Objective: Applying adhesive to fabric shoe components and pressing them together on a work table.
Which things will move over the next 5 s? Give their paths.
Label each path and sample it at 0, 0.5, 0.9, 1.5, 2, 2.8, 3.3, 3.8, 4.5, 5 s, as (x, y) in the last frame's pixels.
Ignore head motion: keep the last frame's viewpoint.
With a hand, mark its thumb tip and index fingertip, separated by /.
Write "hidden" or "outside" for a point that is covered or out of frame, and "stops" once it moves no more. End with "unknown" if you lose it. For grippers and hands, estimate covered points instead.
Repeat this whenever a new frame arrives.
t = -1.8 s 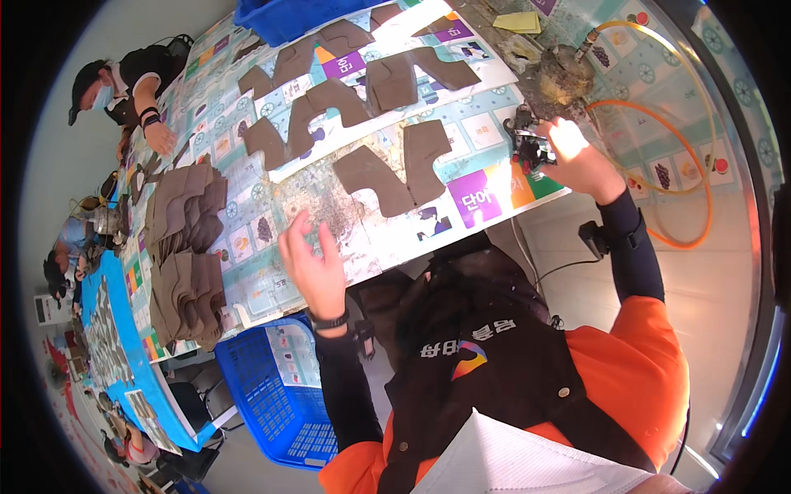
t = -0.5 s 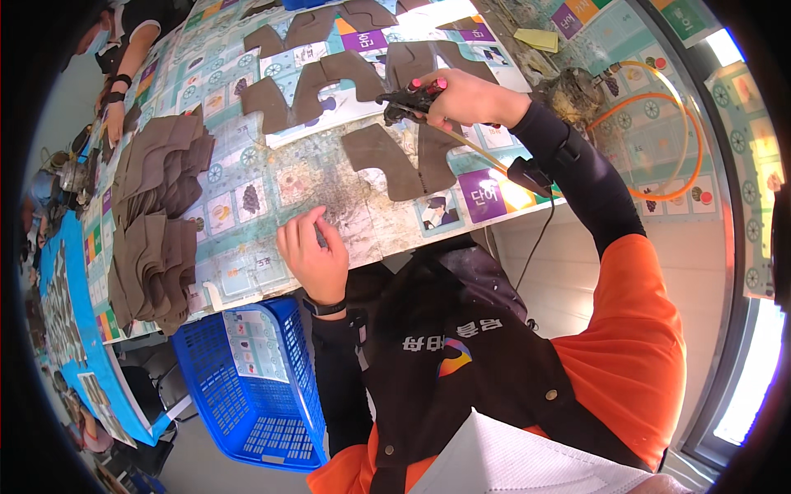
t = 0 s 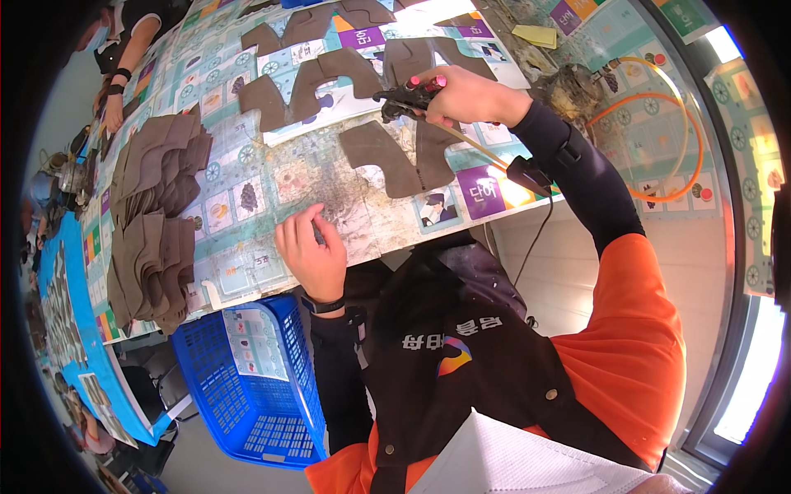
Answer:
black adhesive spray gun: (409, 100) (416, 107) (427, 117) (442, 139) (454, 163) (459, 149) (465, 113) (467, 111) (462, 153) (507, 136)
right hand: (436, 118)/(426, 109) (451, 128)/(442, 122) (458, 130)/(435, 113) (478, 154)/(445, 138) (478, 176)/(456, 154) (481, 170)/(469, 153) (485, 135)/(481, 128) (493, 136)/(492, 130) (488, 176)/(466, 155) (521, 162)/(514, 139)

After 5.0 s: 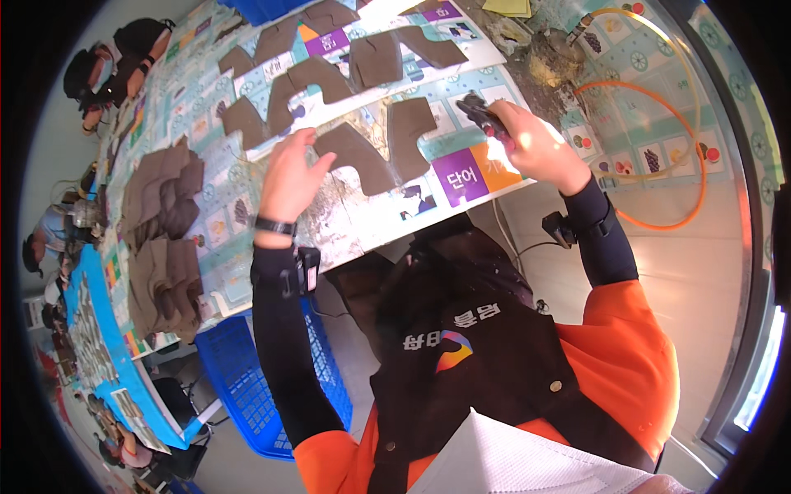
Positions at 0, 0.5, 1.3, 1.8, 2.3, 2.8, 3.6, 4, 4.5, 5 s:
black adhesive spray gun: (482, 117) (509, 115) (508, 119) (515, 118) (511, 117) (511, 119) (506, 116) (512, 116) (516, 114) (525, 113)
brown V-shaped fabric piece: (378, 159) (393, 146) (442, 52) (453, 50) (453, 50) (452, 51) (456, 48) outside (65, 289) hidden
printed board with brown fabric pieces: (346, 62) (346, 62) (346, 62) (346, 62) (354, 56) (353, 52) (339, 56) (185, 73) (97, 318) (116, 342)
left hand: (327, 156)/(311, 134) (334, 121)/(327, 111) (405, 30)/(400, 23) (227, 91)/(218, 102) (245, 153)/(249, 161) (236, 125)/(240, 132) (229, 166)/(223, 161) (141, 265)/(138, 254) (153, 399)/(153, 396) (151, 401)/(161, 401)
right hand: (501, 143)/(490, 120) (497, 166)/(502, 137) (493, 173)/(495, 152) (495, 165)/(498, 149) (497, 159)/(500, 147) (496, 159)/(499, 148) (496, 159)/(497, 147) (502, 151)/(502, 140) (511, 140)/(509, 128) (517, 138)/(517, 129)

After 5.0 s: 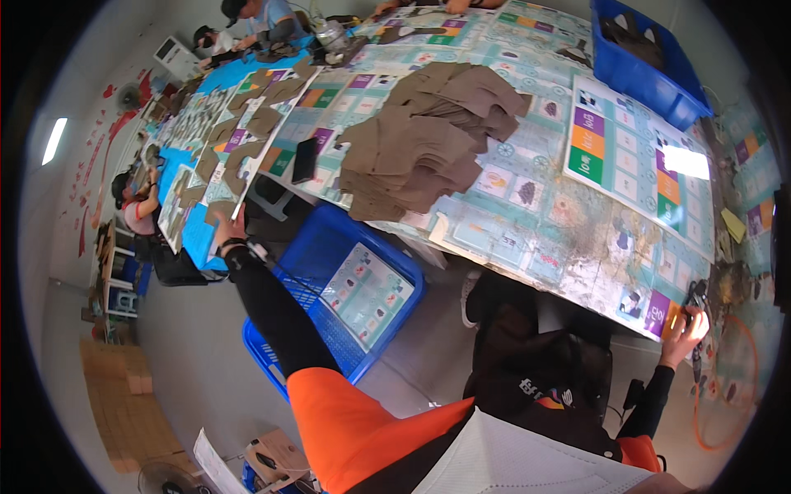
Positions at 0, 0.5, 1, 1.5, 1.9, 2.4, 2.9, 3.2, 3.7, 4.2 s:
black adhesive spray gun: (696, 300) (692, 295) (687, 295) (691, 297) (691, 295) (693, 295) (686, 298) (694, 276) (656, 227) (653, 226)
printed board with brown fabric pieces: (243, 138) (296, 132) stops
brown V-shaped fabric piece: hidden (384, 146) (327, 113) (638, 206) (624, 244) (623, 255) stops
left hand: (214, 209)/(219, 219) (357, 155)/(322, 163) (347, 124)/(327, 109) (619, 191)/(606, 178) (603, 249)/(599, 255) (600, 261)/(594, 270) (604, 255)/(603, 240) (596, 250)/(602, 240) (562, 247)/(569, 242) (563, 247)/(569, 244)
right hand: (681, 312)/(684, 306) (678, 312)/(682, 304) (669, 315)/(678, 308) (672, 319)/(679, 311) (671, 319)/(678, 311) (678, 318)/(687, 305) (683, 323)/(695, 299) (697, 298)/(693, 279) (667, 252)/(658, 241) (664, 245)/(658, 232)

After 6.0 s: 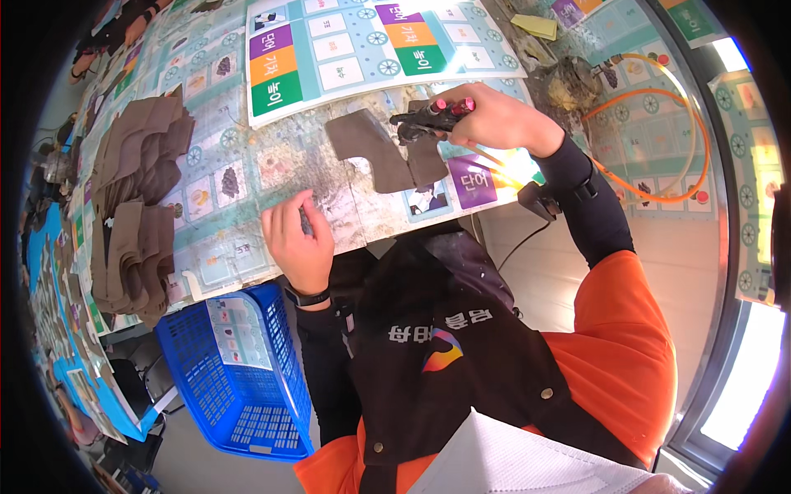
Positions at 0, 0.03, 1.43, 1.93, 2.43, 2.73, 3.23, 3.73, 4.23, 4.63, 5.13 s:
black adhesive spray gun: (429, 120) (430, 120) (454, 165) (455, 143) (460, 107) (464, 95) (458, 124) (463, 154) (503, 140) (517, 120) (521, 132)
brown V-shaped fabric piece: (393, 158) (393, 158) (393, 158) (393, 158) (393, 158) (393, 158) (393, 158) (393, 158) (393, 158) (386, 154) (341, 9)
left hand: (306, 202)/(309, 194) (306, 202)/(308, 194) (305, 201)/(308, 192) (304, 200)/(308, 191) (303, 201)/(307, 192) (303, 202)/(306, 193) (303, 201)/(305, 191) (304, 199)/(308, 190) (316, 177)/(305, 156) (338, 135)/(323, 114) outside
right hand: (459, 135)/(447, 125) (461, 137)/(448, 127) (486, 179)/(454, 153) (484, 159)/(461, 135) (483, 130)/(480, 124) (480, 117)/(469, 108) (479, 147)/(462, 130) (488, 172)/(472, 157) (515, 164)/(502, 142) (526, 140)/(529, 116) (519, 164)/(528, 142)

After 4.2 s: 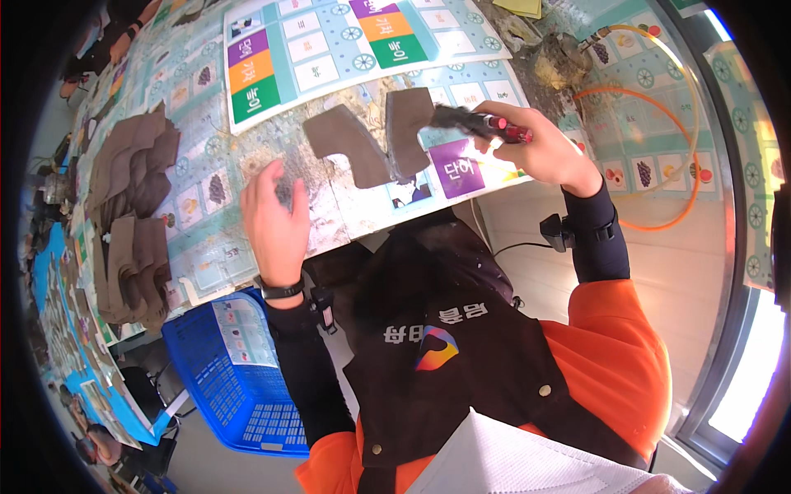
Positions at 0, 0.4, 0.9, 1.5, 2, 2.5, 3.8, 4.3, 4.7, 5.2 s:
black adhesive spray gun: (480, 125) (499, 102) (504, 114) (508, 118) (506, 120) (504, 114) (500, 109) (502, 113) (489, 91) (372, 80)
brown V-shaped fabric piece: (373, 149) (365, 151) (284, 19) (245, 39) (241, 28) stops
brown V-shaped fabric piece: hidden hidden hidden hidden hidden (131, 263) (367, 137) (368, 148) stops
left hand: (293, 181)/(280, 162) (315, 136)/(299, 117) outside (210, 33)/(207, 31) (207, 43)/(187, 40) (125, 278)/(104, 287) (328, 133)/(324, 133) (282, 189)/(271, 183) (287, 200)/(284, 192) (289, 205)/(287, 194)
right hand: (495, 149)/(480, 126) (510, 122)/(511, 97) (505, 148)/(512, 124) (509, 159)/(513, 140) (513, 151)/(516, 129) (512, 140)/(512, 121) (411, 109)/(416, 82) (523, 141)/(519, 108) (513, 106)/(494, 89) (401, 93)/(385, 81)

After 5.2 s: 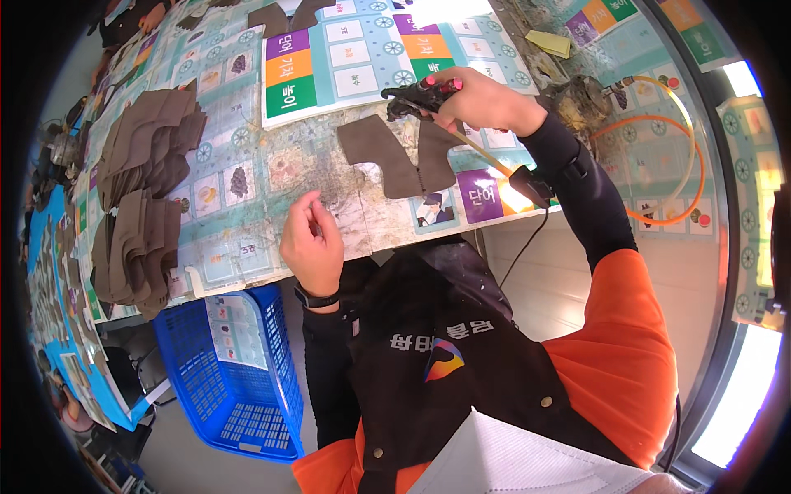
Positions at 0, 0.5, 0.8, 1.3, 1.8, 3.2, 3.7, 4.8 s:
black adhesive spray gun: (419, 98) (418, 101) (417, 98) (424, 106) (438, 120) (460, 163) (462, 163) (464, 157)
right hand: (446, 116)/(428, 100) (441, 116)/(421, 95) (441, 113)/(429, 105) (452, 124)/(441, 116) (466, 138)/(437, 116) (483, 181)/(465, 156) (483, 179)/(467, 158) (485, 174)/(464, 152)

